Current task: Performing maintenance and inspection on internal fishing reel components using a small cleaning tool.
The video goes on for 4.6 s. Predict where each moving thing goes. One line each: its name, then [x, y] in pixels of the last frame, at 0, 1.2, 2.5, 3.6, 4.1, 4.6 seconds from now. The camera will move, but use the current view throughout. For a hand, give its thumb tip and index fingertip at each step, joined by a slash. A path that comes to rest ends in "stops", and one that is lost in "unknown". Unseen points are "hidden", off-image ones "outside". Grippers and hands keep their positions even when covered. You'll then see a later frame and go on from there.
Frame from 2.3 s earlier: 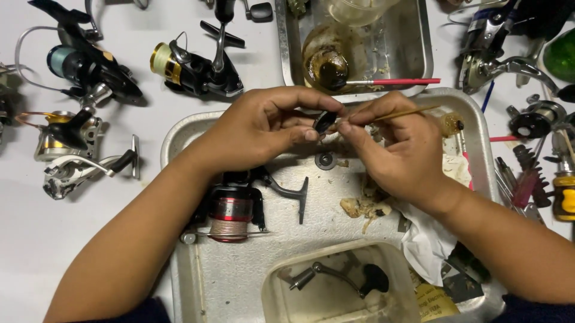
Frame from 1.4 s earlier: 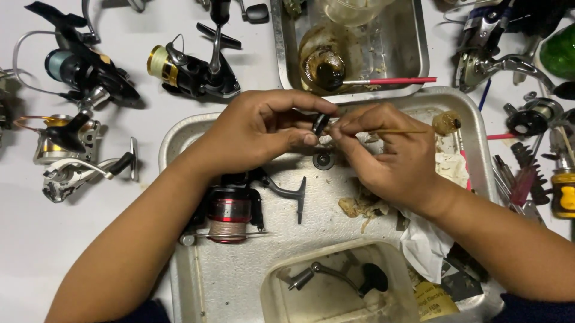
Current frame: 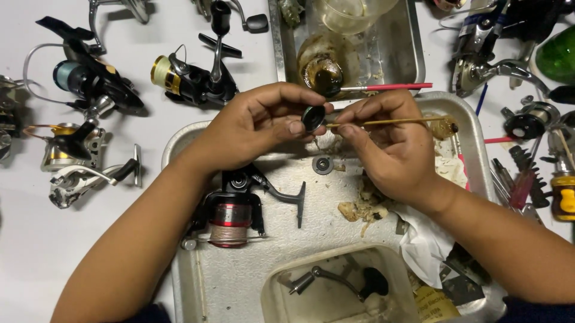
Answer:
small round black reel cap: [314, 118] [317, 124] [319, 127] [311, 118] [295, 112] [269, 83]
thin wooden stick: [386, 122] [375, 140] [374, 145] [356, 95] [388, 119] [367, 147]
left hand: [303, 129]/[321, 103] [307, 134]/[322, 111] [311, 143]/[323, 116] [297, 120]/[324, 94] [294, 111]/[309, 99] [263, 77]/[295, 73]
right hand: [347, 131]/[363, 113] [331, 151]/[348, 145] [330, 154]/[347, 150] [357, 99]/[337, 90] [390, 135]/[379, 120] [384, 167]/[364, 143]

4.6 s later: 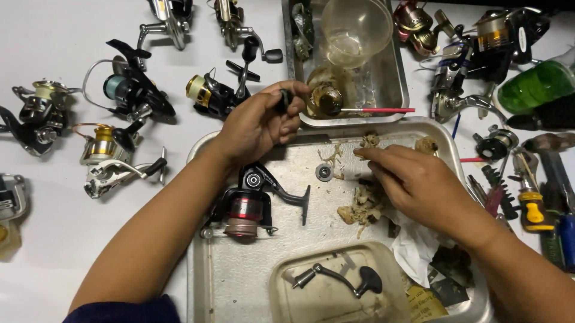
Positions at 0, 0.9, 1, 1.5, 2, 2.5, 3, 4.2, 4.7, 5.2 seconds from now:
small round black reel cap: [284, 100] [318, 135] [318, 137] [316, 138] [317, 139] [317, 141] [321, 144] [309, 117] [295, 113] [285, 108]
thin wooden stick: [362, 155] [354, 159] [353, 159] [348, 162] [347, 166] hidden hidden hidden [374, 196] [374, 196]
left hand: [280, 94]/[305, 93] [311, 134]/[317, 135] [312, 136]/[319, 135] [311, 137]/[321, 137] [311, 138]/[321, 138] [312, 138]/[321, 139] [318, 146]/[322, 141] [307, 123]/[314, 112] [294, 104]/[308, 109] [282, 107]/[293, 111]
right hand: [376, 173]/[359, 152] [326, 143]/[322, 123] [323, 146]/[320, 125] [322, 153]/[327, 146] [321, 157]/[326, 148] [339, 138]/[337, 137] [328, 148]/[327, 145] [381, 192]/[361, 183] [425, 155]/[416, 155] [414, 173]/[403, 165]

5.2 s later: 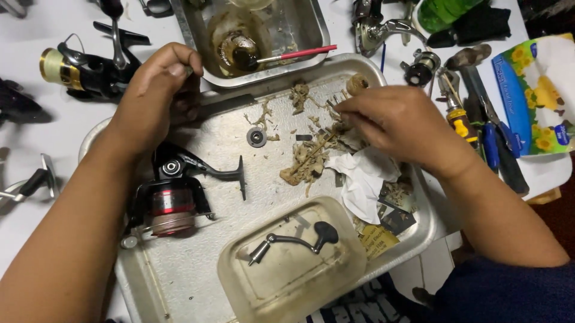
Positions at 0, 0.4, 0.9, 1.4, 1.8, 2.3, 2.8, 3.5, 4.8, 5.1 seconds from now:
small round black reel cap: [188, 72] [186, 63] [206, 86] [213, 86] [215, 97] [209, 100] [208, 102] [207, 108] [217, 111] [218, 113]
thin wooden stick: [318, 151] [297, 121] [262, 72] [245, 73] [238, 91] [231, 98] [218, 99] [214, 104] stops
left hand: [183, 72]/[198, 75] [182, 70]/[207, 64] [212, 94]/[231, 81] [217, 94]/[235, 64] [228, 108]/[236, 91] [235, 115]/[236, 98] [235, 110]/[232, 105] [237, 118]/[231, 114] [248, 128]/[234, 115] [249, 130]/[229, 116]
right hand: [351, 119]/[339, 112] [338, 140]/[330, 136] [272, 75]/[257, 70] [257, 77]/[240, 65] [244, 92]/[240, 87] [235, 96]/[236, 93] [225, 100]/[221, 91] [226, 99]/[218, 95] [220, 112]/[223, 100] [223, 107]/[222, 101]

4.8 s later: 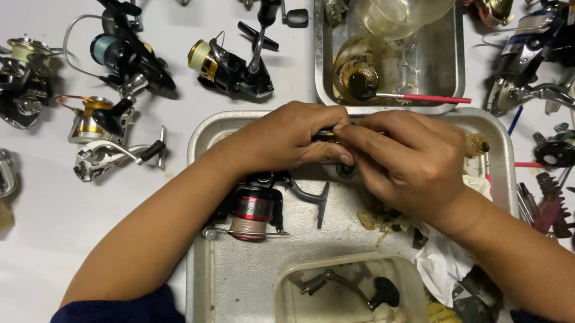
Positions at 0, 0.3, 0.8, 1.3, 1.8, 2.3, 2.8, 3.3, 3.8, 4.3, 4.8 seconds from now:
small round black reel cap: [324, 135] [324, 136] [324, 136] [324, 136] [323, 137] [333, 121] [327, 112] [329, 113] [330, 113] [332, 115] [331, 118]
thin wooden stick: [332, 134] [331, 135] [337, 138] [341, 138] [339, 139] [354, 121] [355, 116] [349, 118] stops
left hand: [350, 161]/[339, 143] [350, 162]/[334, 143] [349, 164]/[339, 148] [349, 165]/[341, 148] [350, 168]/[343, 150] [346, 134]/[369, 109] [346, 131]/[343, 125] [345, 130]/[349, 118] [346, 129]/[350, 116] [348, 125]/[349, 116] [349, 142]/[351, 122]
right hand: [334, 142]/[341, 130] [339, 137]/[340, 131] [344, 137]/[345, 133] [345, 139]/[347, 137] [346, 143]/[354, 136] [367, 123]/[364, 116] [369, 120]/[368, 114] [356, 114]/[361, 112] [356, 116]/[360, 113] [358, 118]/[354, 118] [360, 119]/[355, 117]

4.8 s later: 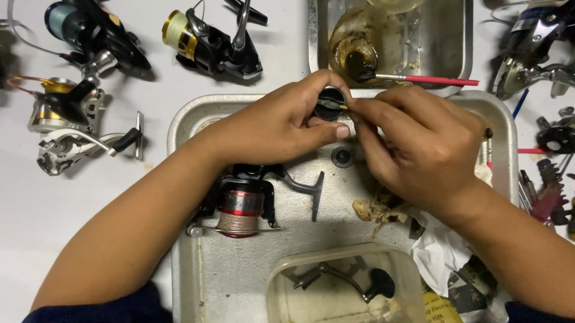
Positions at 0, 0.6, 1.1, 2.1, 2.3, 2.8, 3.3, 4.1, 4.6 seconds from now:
small round black reel cap: [329, 103] [328, 101] [325, 101] [339, 100] [339, 105] stops
thin wooden stick: [345, 107] [347, 107] [342, 109] [354, 93] [348, 98] hidden hidden [364, 102] [361, 106]
left hand: [349, 130]/[351, 109] [349, 120]/[346, 106] [348, 116]/[341, 104] [335, 103]/[351, 93] [336, 107]/[354, 102] [340, 113]/[353, 113] [344, 117]/[359, 94] [348, 127]/[341, 106] [350, 127]/[330, 110]
right hand: [361, 105]/[356, 102] [357, 104]/[356, 106] [351, 105]/[350, 107] [363, 110]/[364, 96] [346, 119]/[359, 100] [344, 125]/[355, 118] [355, 120]/[373, 99] [359, 108]/[377, 109] [359, 104]/[375, 108]

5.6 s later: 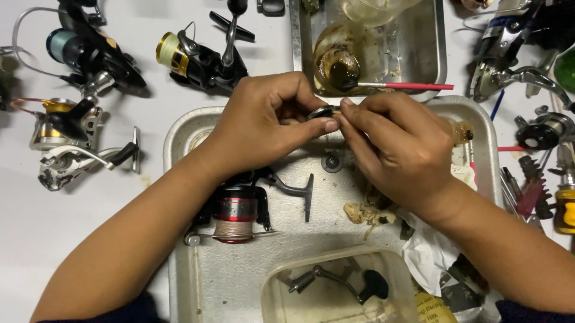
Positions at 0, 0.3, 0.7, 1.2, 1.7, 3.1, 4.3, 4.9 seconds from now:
small round black reel cap: [323, 113] [321, 111] [319, 101] [316, 107] stops
thin wooden stick: [338, 111] [338, 110] [388, 77] [402, 59] [393, 65] [397, 95] [403, 91] [408, 101]
left hand: [336, 126]/[311, 119] [338, 124]/[308, 119] [327, 115]/[318, 99] [326, 123]/[322, 104] [328, 118]/[341, 96] [327, 117]/[337, 100] [327, 114]/[336, 97] [331, 122]/[325, 104]
right hand: [338, 110]/[349, 110] [339, 108]/[349, 109] [392, 78]/[385, 63] [405, 49]/[406, 36] [371, 88]/[402, 46] [366, 97]/[406, 87] [370, 93]/[409, 84] [379, 95]/[423, 95]

